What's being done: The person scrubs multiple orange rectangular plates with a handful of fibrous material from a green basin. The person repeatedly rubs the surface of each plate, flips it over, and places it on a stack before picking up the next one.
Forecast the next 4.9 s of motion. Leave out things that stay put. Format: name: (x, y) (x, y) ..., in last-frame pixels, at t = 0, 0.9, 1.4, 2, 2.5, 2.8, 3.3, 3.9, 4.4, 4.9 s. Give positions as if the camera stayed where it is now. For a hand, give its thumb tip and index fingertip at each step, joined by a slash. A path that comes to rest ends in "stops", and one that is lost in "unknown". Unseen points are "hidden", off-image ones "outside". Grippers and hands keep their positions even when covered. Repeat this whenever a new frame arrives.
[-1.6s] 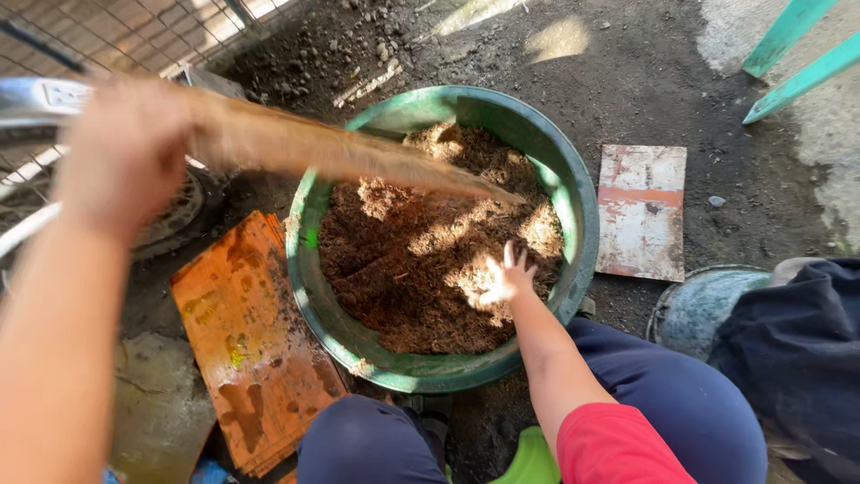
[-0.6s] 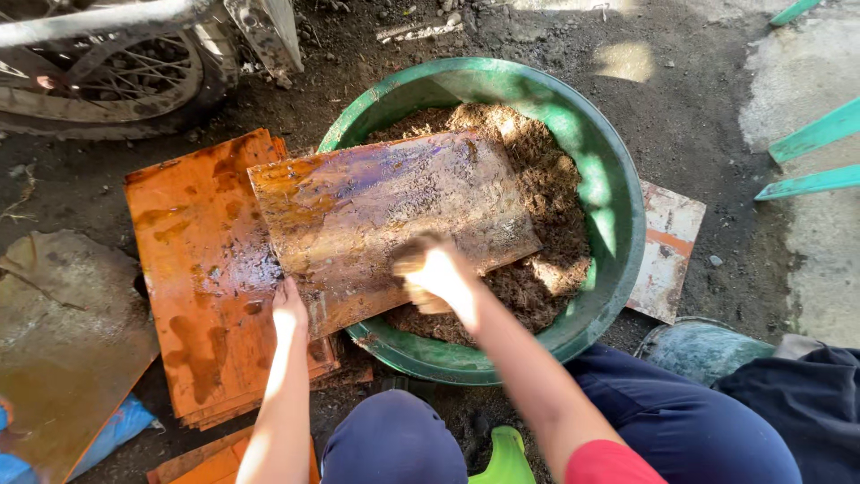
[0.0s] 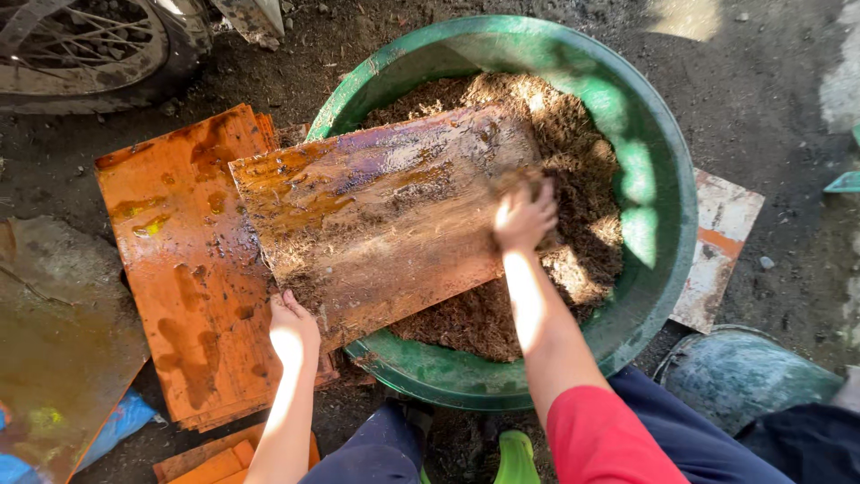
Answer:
orange-brown rectangular plate: (390, 222) (386, 223) (411, 227) (404, 231) (404, 236) (400, 235) (419, 225) (424, 213) (427, 213) (439, 214)
handful of brown fibrous material: (524, 199) (538, 221) (356, 241) (436, 185) (406, 148) (533, 142) (580, 253) (518, 310) (367, 300) (303, 168)
left hand: (288, 291)/(292, 301) (270, 287)/(260, 283) (291, 288)/(278, 285) (296, 288)/(283, 285) (293, 293)/(278, 290) (290, 292)/(276, 291) (302, 274)/(298, 274) (289, 268)/(295, 258) (289, 278)/(311, 256) (309, 286)/(314, 269)
right hand: (504, 200)/(520, 183) (516, 198)/(549, 193) (323, 248)/(322, 212) (409, 191)/(433, 156) (393, 150)/(377, 120) (517, 139)/(521, 116) (559, 241)/(576, 216) (498, 326)/(510, 297) (343, 316)/(333, 282) (285, 189)/(287, 169)

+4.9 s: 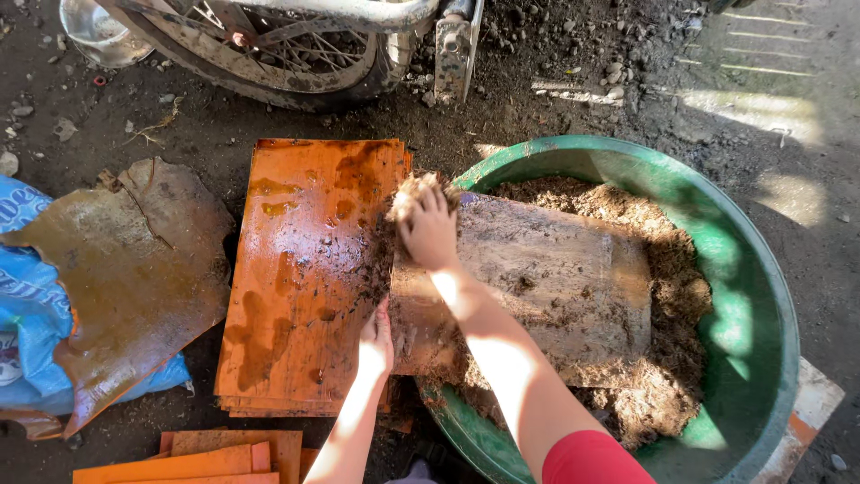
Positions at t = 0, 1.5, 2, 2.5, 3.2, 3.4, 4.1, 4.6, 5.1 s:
orange-brown rectangular plate: (521, 289) (499, 290) (492, 292) (493, 294) (462, 291) (466, 290) (428, 289) (450, 290) (470, 278)
handful of brown fibrous material: (422, 206) (606, 341) (515, 267) (466, 270) (605, 246) (542, 249) (524, 240) (598, 337) (420, 329)
left hand: (379, 311)/(384, 297) (360, 300)/(363, 287) (356, 307)/(356, 297) (374, 308)/(357, 291) (358, 307)/(338, 299) (362, 308)/(338, 311) (321, 299)/(294, 302) (342, 291)/(318, 293) (349, 282)/(337, 286)
right hand: (400, 217)/(407, 202) (583, 320)/(602, 305) (492, 262)/(502, 236) (444, 264)/(453, 239) (595, 231)/(609, 226) (526, 245)/(534, 226) (546, 231)/(557, 219) (589, 323)/(600, 311) (398, 323)/(421, 290)

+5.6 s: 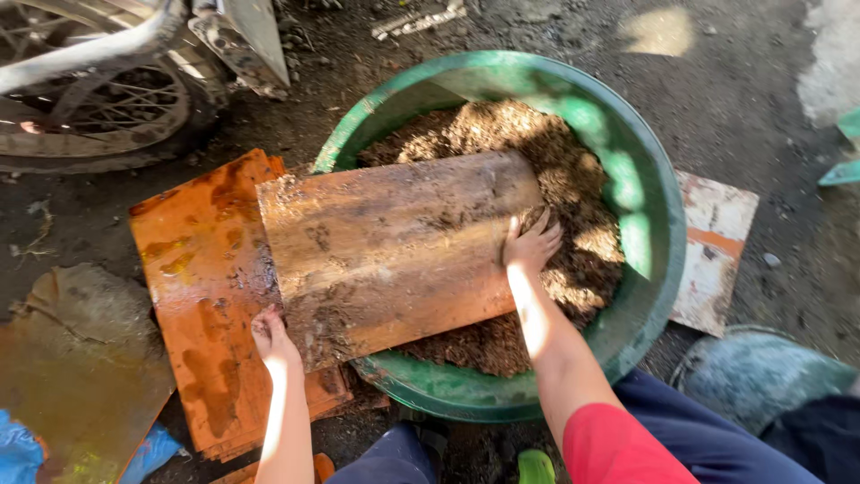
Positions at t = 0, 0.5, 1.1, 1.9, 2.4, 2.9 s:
orange-brown rectangular plate: (400, 253) (420, 240) (424, 235) (414, 250) (412, 260) (411, 260)
handful of brown fibrous material: (536, 230) (380, 221) (309, 326) (345, 286) (478, 180) (419, 165)
left hand: (268, 312)/(273, 311) (251, 351)/(279, 317) (257, 355)/(276, 314) (293, 306)/(296, 305) (300, 318)/(293, 315) (296, 318)/(290, 318)
right hand: (513, 213)/(550, 203) (366, 228)/(369, 194) (311, 342)/(289, 321) (323, 299)/(311, 270) (458, 152)/(479, 145) (411, 175)/(410, 167)

